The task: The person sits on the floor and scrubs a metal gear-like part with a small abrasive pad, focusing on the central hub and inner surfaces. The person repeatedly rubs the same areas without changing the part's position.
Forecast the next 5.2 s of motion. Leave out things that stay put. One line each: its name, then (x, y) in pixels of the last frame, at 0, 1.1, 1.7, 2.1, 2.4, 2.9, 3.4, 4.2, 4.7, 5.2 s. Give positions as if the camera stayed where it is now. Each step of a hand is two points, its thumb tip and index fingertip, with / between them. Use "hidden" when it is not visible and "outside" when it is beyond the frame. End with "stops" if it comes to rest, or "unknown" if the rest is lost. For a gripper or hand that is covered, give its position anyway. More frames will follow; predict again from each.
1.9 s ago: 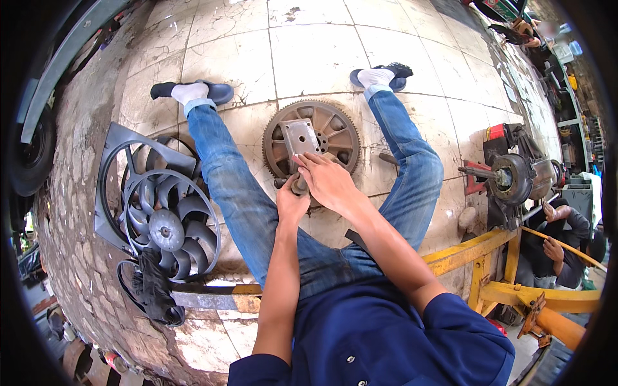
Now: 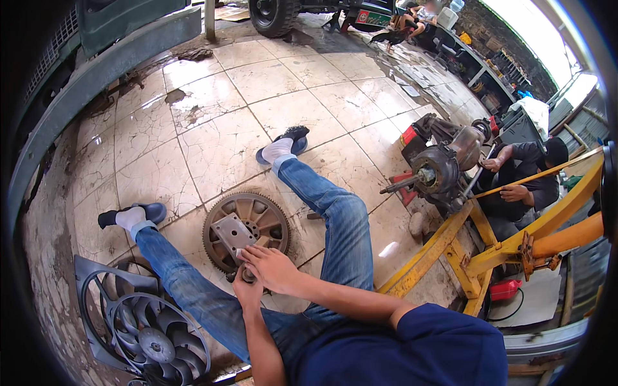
small reddish sandpaper piece: (240, 255) (232, 252) (232, 250) (229, 260) (230, 250) (240, 246) (251, 249) (239, 253) stops
right hand: (250, 265)/(244, 250) (244, 263)/(235, 250) (240, 263)/(229, 252) (240, 270)/(228, 259) (241, 260)/(234, 248) (251, 263)/(245, 245) (253, 270)/(241, 243) (261, 272)/(239, 251) (256, 271)/(233, 258) (257, 273)/(234, 256)

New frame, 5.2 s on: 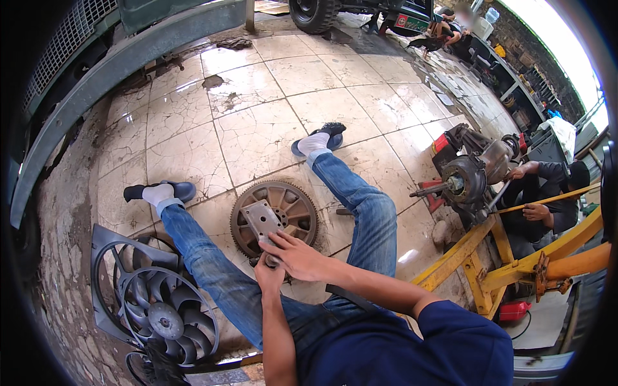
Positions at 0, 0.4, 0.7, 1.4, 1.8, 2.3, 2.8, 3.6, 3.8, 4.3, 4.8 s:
right hand: (282, 263)/(261, 244) (279, 259)/(259, 240) (278, 258)/(265, 236) (270, 265)/(255, 241) (280, 264)/(261, 239) (286, 267)/(261, 246) (286, 267)/(260, 245) (286, 266)/(260, 246) (285, 266)/(261, 246) (272, 265)/(262, 243) (274, 251)/(264, 241)

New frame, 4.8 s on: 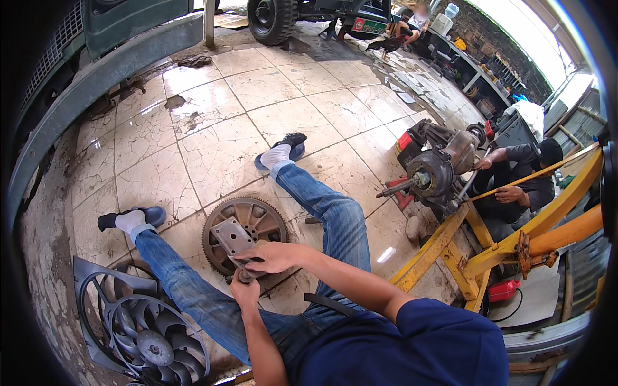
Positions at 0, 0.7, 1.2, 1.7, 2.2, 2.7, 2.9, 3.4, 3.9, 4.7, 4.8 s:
small reddish sandpaper piece: (242, 262) (239, 271) (239, 270) (241, 269) (243, 263) (248, 265) (241, 265) (241, 269) (235, 265) (237, 256) (229, 258)
left hand: (249, 273)/(245, 268) (256, 266)/(240, 256) (255, 266)/(242, 257) (256, 267)/(243, 260) (253, 273)/(247, 265) stops
right hand: (247, 266)/(237, 258) (234, 272)/(229, 247) (236, 263)/(230, 242) (237, 261)/(236, 248) (245, 251)/(245, 237) (247, 257)/(239, 249) (240, 278)/(233, 249) (244, 277)/(227, 260) (233, 269)/(228, 251) (232, 262)/(230, 243) (231, 267)/(228, 248)

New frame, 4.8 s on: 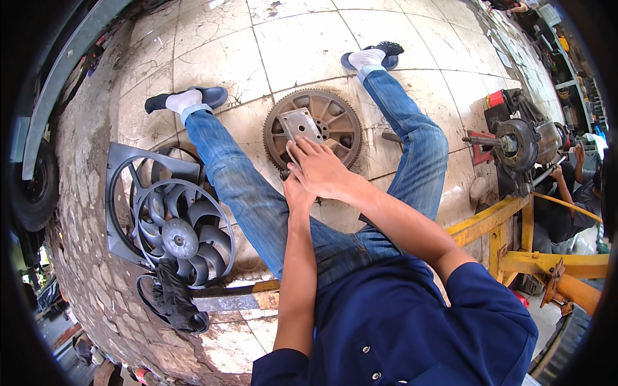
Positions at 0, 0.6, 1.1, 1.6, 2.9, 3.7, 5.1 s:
small reddish sandpaper piece: (293, 152) hidden hidden hidden (330, 112) (337, 107) (337, 134)
left hand: (317, 171)/(308, 163) (315, 164)/(308, 162) (319, 167)/(306, 160) (317, 167)/(306, 162) (326, 157)/(313, 148) (332, 148)/(332, 133) (329, 168)/(333, 160)
right hand: (292, 162)/(294, 140) (286, 166)/(288, 142) (285, 161)/(289, 141) (292, 156)/(294, 139) (316, 117)/(320, 113) (330, 106)/(331, 112) (338, 140)/(335, 131)

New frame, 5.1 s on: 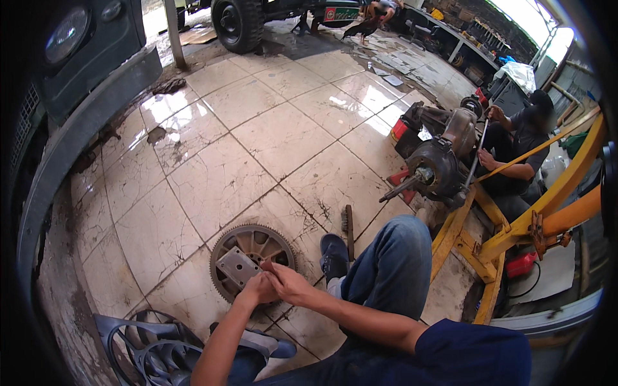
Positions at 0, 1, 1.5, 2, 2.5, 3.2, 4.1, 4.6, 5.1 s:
small reddish sandpaper piece: (267, 266) (295, 281) (285, 267) (287, 267) (288, 273) (287, 268) (293, 266) stops
left hand: (281, 287)/(281, 278) (285, 293)/(283, 287) (285, 290)/(285, 282) (289, 287)/(289, 278) (292, 291)/(291, 285) (293, 285)/(293, 280) (293, 290)/(289, 286) (291, 288)/(289, 286) (293, 289)/(291, 281)
right hand: (270, 273)/(266, 263) (292, 283)/(287, 279) (285, 281)/(282, 269) (286, 277)/(280, 268) (286, 279)/(282, 268) (286, 276)/(282, 266) (290, 271)/(289, 269) stops

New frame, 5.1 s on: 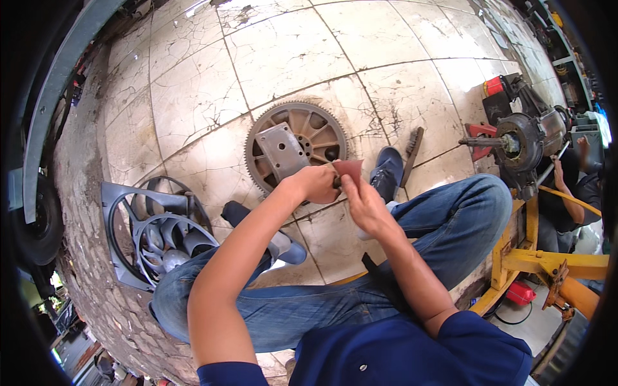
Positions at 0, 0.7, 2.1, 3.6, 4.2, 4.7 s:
small reddish sandpaper piece: (348, 171) (339, 170) (340, 169) (337, 169) (342, 169) (334, 169)
right hand: (344, 175)/(340, 173) (334, 178)/(332, 171) (336, 178)/(337, 160) (336, 175)/(334, 166) (339, 176)/(336, 169) (334, 178)/(331, 170)

